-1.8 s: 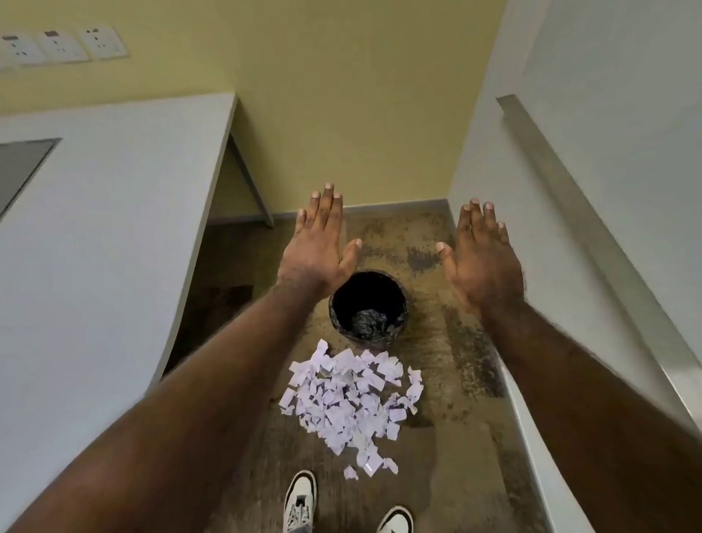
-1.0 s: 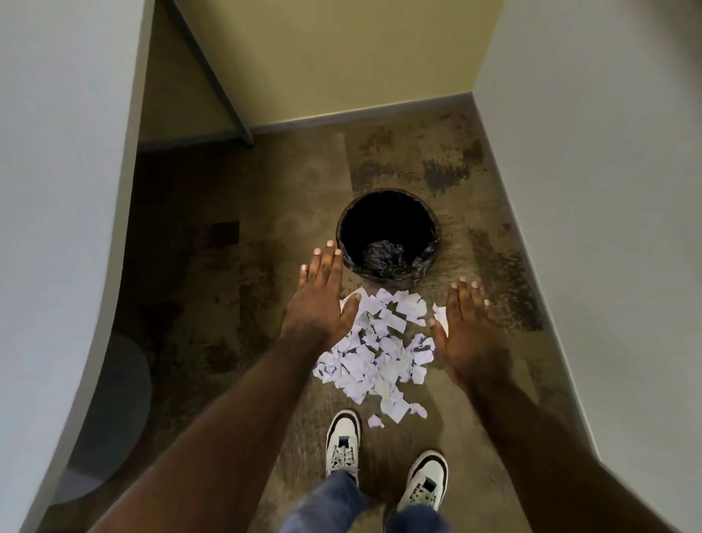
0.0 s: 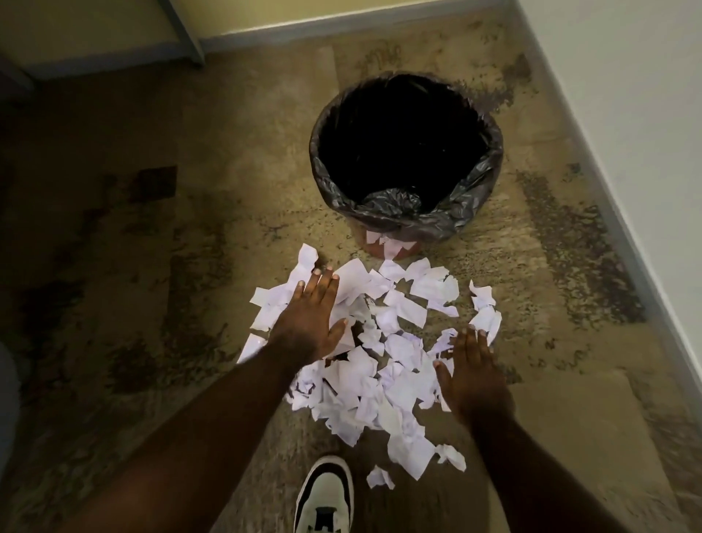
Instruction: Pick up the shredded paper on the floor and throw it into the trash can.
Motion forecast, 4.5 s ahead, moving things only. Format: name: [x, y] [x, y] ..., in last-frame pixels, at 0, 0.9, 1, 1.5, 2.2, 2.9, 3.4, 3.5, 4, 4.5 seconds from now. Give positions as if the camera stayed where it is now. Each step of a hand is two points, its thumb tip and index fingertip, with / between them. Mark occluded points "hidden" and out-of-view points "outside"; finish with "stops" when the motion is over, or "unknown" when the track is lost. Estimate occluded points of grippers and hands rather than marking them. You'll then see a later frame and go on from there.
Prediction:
handful of white paper scraps: hidden [361, 355] [364, 355] [365, 353] [365, 335] [339, 274] [381, 146] [392, 145] [396, 173] hidden
left hand: [346, 318]/[334, 274] [314, 347]/[283, 318] [322, 351]/[292, 324] [360, 359]/[334, 336] [365, 335]/[355, 316] [333, 267]/[321, 236] [372, 140]/[369, 124] [384, 141]/[385, 133] [386, 150]/[389, 154] [323, 170]/[322, 155]
right hand: [436, 358]/[462, 337] [417, 371]/[456, 342] [408, 375]/[445, 340] [373, 377]/[397, 338] [362, 340]/[370, 314] [333, 279]/[344, 233] [366, 154]/[375, 125] [378, 152]/[382, 131] [401, 150]/[416, 140] [491, 196]/[498, 171]

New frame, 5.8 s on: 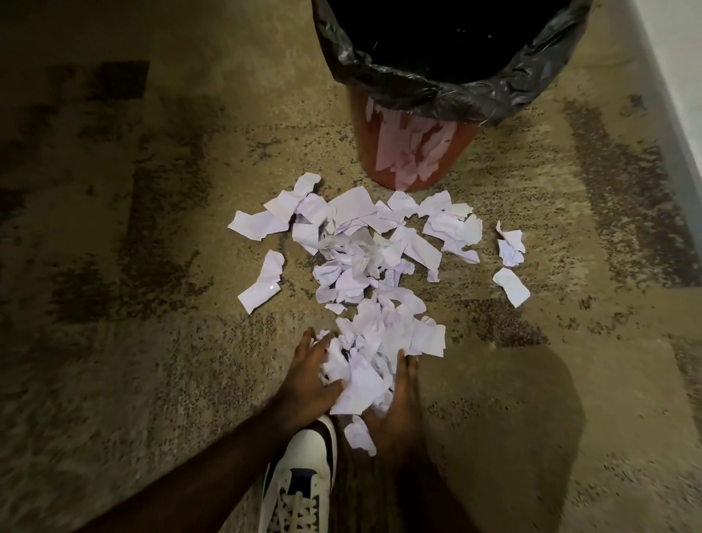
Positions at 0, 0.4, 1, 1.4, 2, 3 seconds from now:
handful of white paper scraps: [367, 363] [360, 353] [361, 305] [357, 248] hidden hidden
left hand: [346, 383]/[333, 334] [358, 373]/[353, 336] [362, 331]/[361, 299] [369, 282]/[367, 241] [393, 6]/outside outside
right hand: [353, 386]/[396, 349] [352, 370]/[377, 325] [356, 342]/[368, 294] [353, 294]/[352, 250] [361, 47]/outside outside

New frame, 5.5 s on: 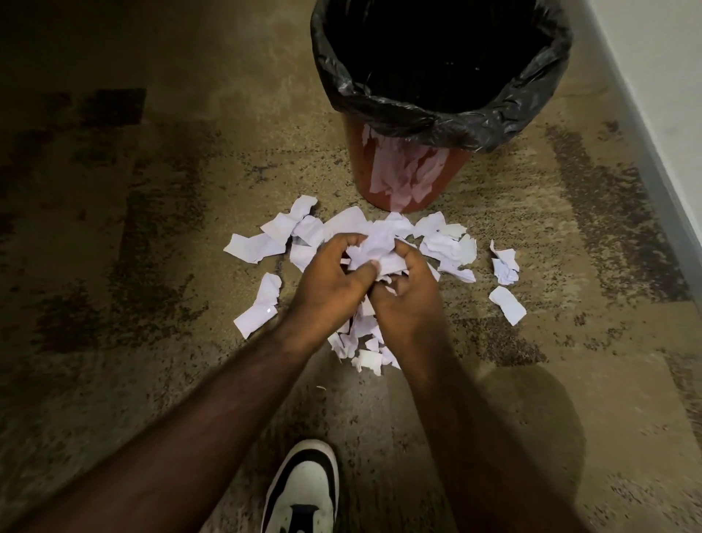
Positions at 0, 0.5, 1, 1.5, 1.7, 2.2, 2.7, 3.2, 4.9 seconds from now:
handful of white paper scraps: [375, 253] [415, 130] [453, 10] hidden hidden hidden hidden hidden hidden
handful of white paper scraps: hidden [362, 293] [362, 293] [362, 293] [362, 293] [362, 293] [359, 286] [368, 283] outside

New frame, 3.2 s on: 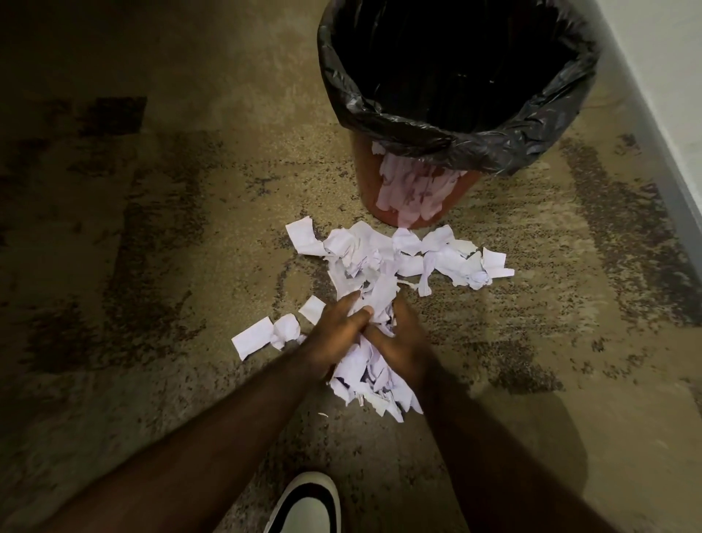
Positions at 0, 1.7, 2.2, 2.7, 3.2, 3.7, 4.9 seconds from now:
handful of white paper scraps: [375, 308] outside [456, 1] hidden hidden hidden hidden
handful of white paper scraps: hidden [379, 376] [379, 376] [379, 376] [379, 376] [379, 376] [364, 365]
right hand: [361, 325]/[373, 293] outside [423, 18]/outside [442, 55]/[477, 2] [647, 124]/[648, 94] [436, 397]/[476, 384] [356, 396]/[387, 351]

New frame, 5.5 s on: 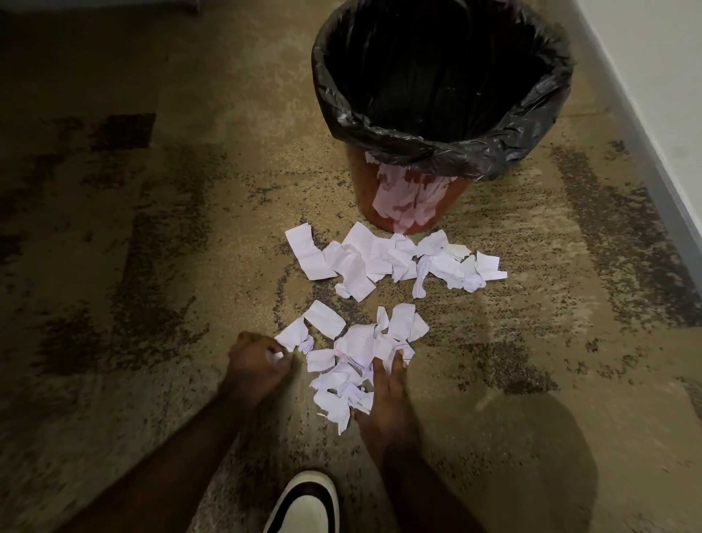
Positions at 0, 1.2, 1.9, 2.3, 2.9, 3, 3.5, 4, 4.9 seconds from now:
handful of white paper scraps: [355, 363] [366, 323] hidden hidden hidden hidden hidden hidden hidden
handful of white paper scraps: hidden [349, 410] [349, 410] [349, 410] [349, 410] [349, 410] [349, 410] [343, 403] [355, 387]
left hand: [290, 355]/[282, 349] [373, 333]/[377, 302] unknown
right hand: [355, 400]/[377, 350] [369, 329]/[365, 299] unknown

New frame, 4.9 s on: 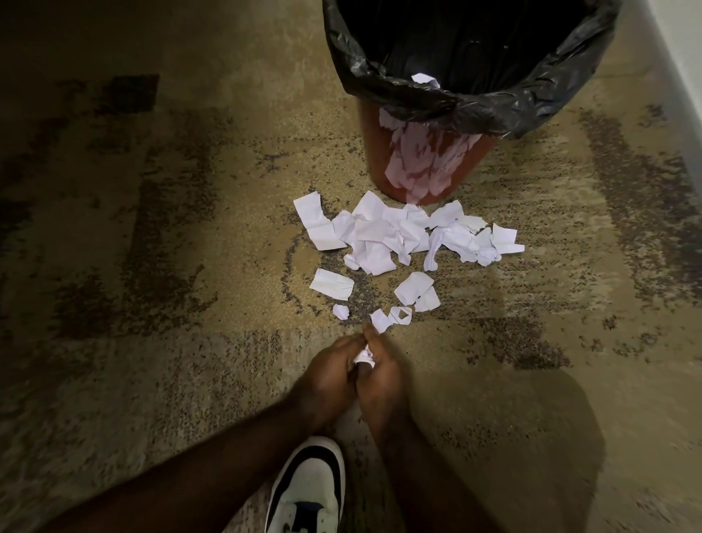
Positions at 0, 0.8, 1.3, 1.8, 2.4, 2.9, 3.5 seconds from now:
handful of white paper scraps: [400, 233] [400, 233] [400, 233] [400, 233] [399, 230] [391, 228] [382, 251]

